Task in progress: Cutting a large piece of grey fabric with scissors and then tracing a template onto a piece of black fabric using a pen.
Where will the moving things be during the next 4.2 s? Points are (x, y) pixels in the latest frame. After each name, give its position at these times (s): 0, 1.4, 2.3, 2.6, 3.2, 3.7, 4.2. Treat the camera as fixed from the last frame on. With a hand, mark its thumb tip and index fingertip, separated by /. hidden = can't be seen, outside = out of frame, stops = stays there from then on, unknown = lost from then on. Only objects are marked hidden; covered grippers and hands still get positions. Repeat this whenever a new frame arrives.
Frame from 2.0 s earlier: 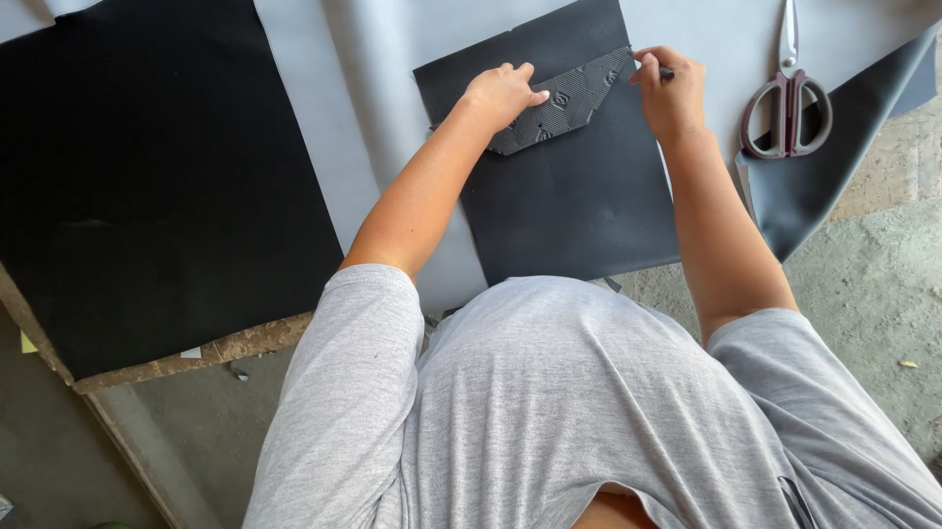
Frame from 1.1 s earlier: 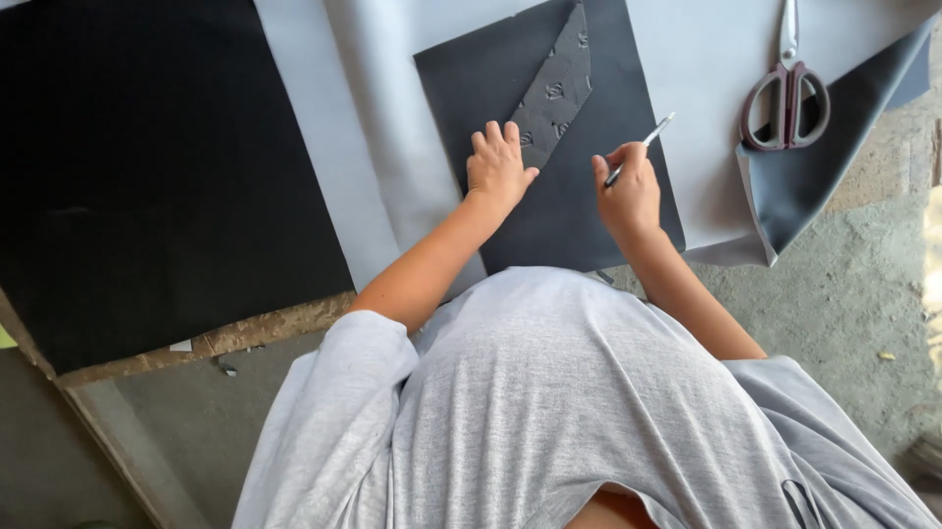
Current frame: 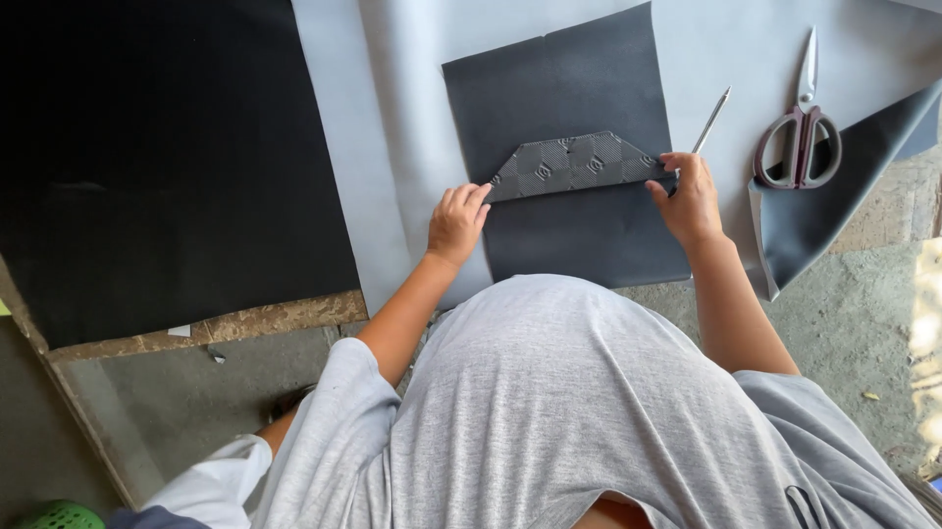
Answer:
patterned grey trapezoid template: (571, 165) (568, 124) stops
slim pen: (702, 137) (695, 85) stops
left hand: (486, 206)/(488, 187) (483, 175)/(489, 163) stops
right hand: (649, 183)/(672, 168) (650, 130)/(665, 115) stops

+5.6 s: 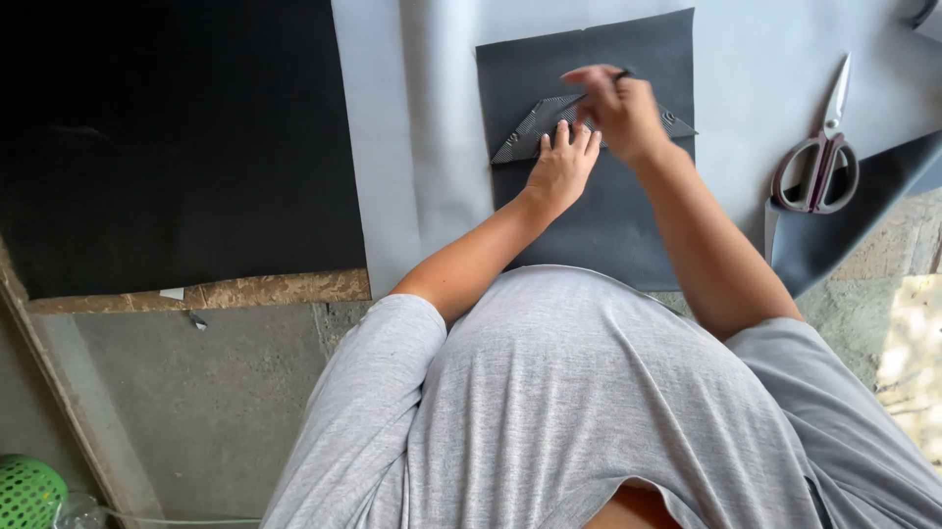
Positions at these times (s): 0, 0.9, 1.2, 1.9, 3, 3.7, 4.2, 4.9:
patterned grey trapezoid template: (586, 125) (590, 120) (594, 122) (592, 139) (679, 175) (570, 176) (569, 158) (570, 142)
slim pen: (608, 84) (658, 31) (684, 72) (780, 192) (752, 219) (611, 152) (641, 123) (643, 102)
small black fabric rectangle: (592, 162) (592, 162) (592, 162) (592, 162) (605, 178) (579, 140) stops
left hand: (578, 158)/(596, 131) (573, 158)/(595, 133) (576, 158)/(598, 136) (575, 173)/(556, 158) (553, 94)/(546, 93) (495, 118)/(493, 95) (503, 168)/(491, 133) (494, 145)/(489, 123)
right hand: (591, 73)/(565, 84) (648, 15)/(649, 39) (675, 56)/(674, 76) (775, 169)/(766, 171) (660, 243)/(706, 234) (587, 213)/(589, 176) (593, 189)/(618, 151) (596, 172)/(621, 133)

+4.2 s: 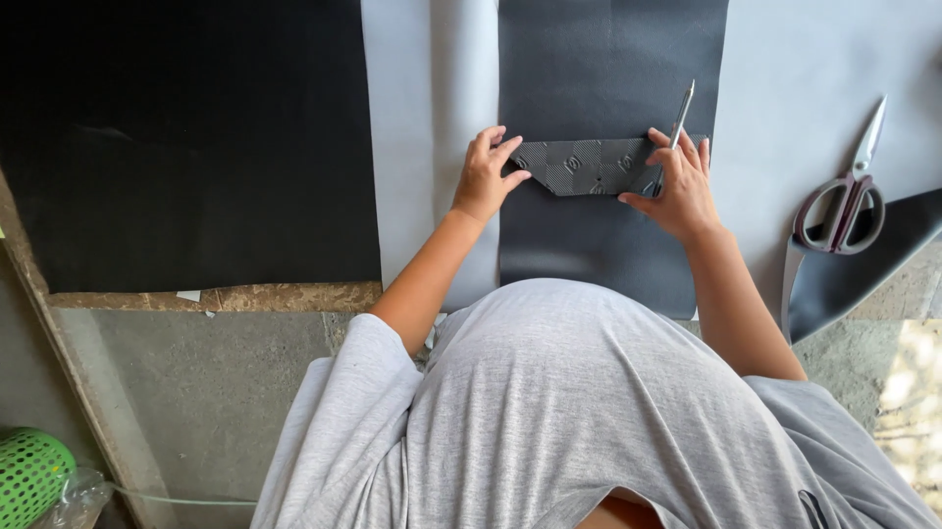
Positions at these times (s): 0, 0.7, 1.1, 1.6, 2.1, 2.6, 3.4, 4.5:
patterned grey trapezoid template: (598, 166) (600, 150) (602, 148) (604, 147) (614, 144) (614, 140) (612, 138) (605, 136)
slim pen: (676, 135) (680, 113) (681, 113) (684, 111) (688, 108) (687, 180) (556, 170) (655, 181)
left hand: (528, 172)/(519, 136) (520, 148)/(516, 126) (521, 147)/(517, 125) (522, 141)/(520, 126) (577, 139)/(589, 144) (577, 132)/(623, 124) (576, 137)/(631, 123) (615, 117)/(608, 110)
right hand: (620, 200)/(649, 162) (624, 182)/(654, 144) (624, 180)/(655, 142) (629, 183)/(658, 146) (635, 181)/(663, 141) (678, 196)/(664, 187) (537, 158)/(548, 170) (650, 176)/(632, 175)

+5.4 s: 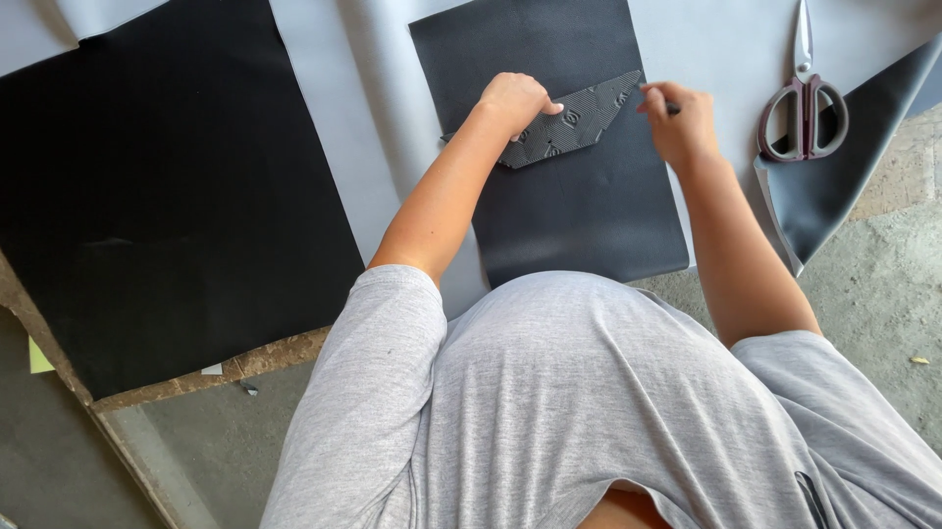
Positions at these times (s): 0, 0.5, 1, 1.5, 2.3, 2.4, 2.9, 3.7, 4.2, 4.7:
patterned grey trapezoid template: (548, 126) (532, 152) (540, 167) (542, 174) (542, 144) stops
slim pen: (662, 100) (671, 156) (608, 156) (663, 143) (662, 102) stops
left hand: (515, 120)/(560, 106) (540, 191)/(520, 152) (503, 133)/(526, 101) (481, 217)/(479, 200) (473, 193)/(475, 182) (473, 193)/(475, 183) (473, 193)/(476, 182) (477, 191)/(479, 180) (547, 188)/(550, 164) (531, 175)/(542, 158)
right hand: (652, 90)/(637, 94) (651, 145)/(644, 155) (562, 223)/(583, 190) (610, 187)/(637, 168) (612, 153)/(633, 135) stops

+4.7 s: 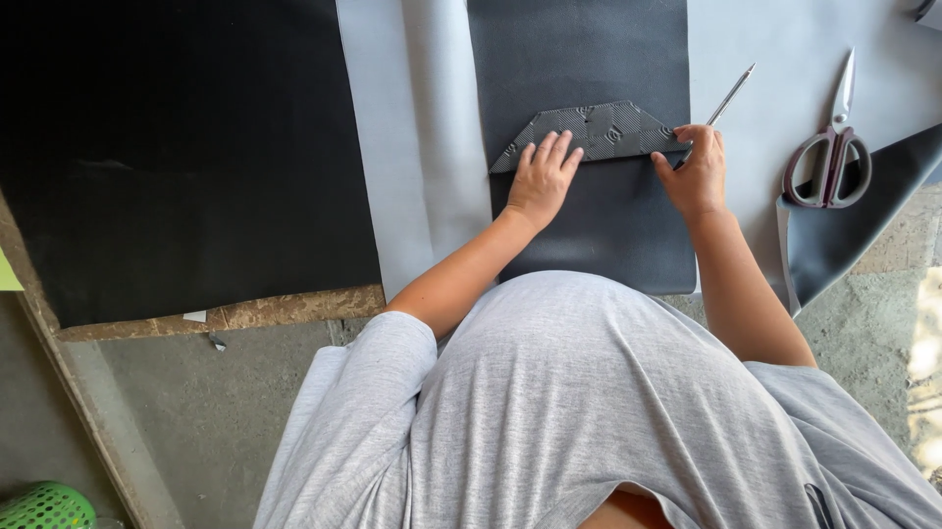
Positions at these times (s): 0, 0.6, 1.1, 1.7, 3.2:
slim pen: (718, 113) (717, 114) (715, 112) (715, 111) (543, 78)
left hand: (567, 166)/(581, 151) (526, 165)/(539, 148) (522, 167)/(540, 149) (561, 173)/(575, 155) (561, 171)/(581, 145)
right hand: (656, 156)/(682, 139) (658, 155)/(683, 138) (657, 155)/(681, 138) (657, 153)/(681, 135) (539, 63)/(544, 81)

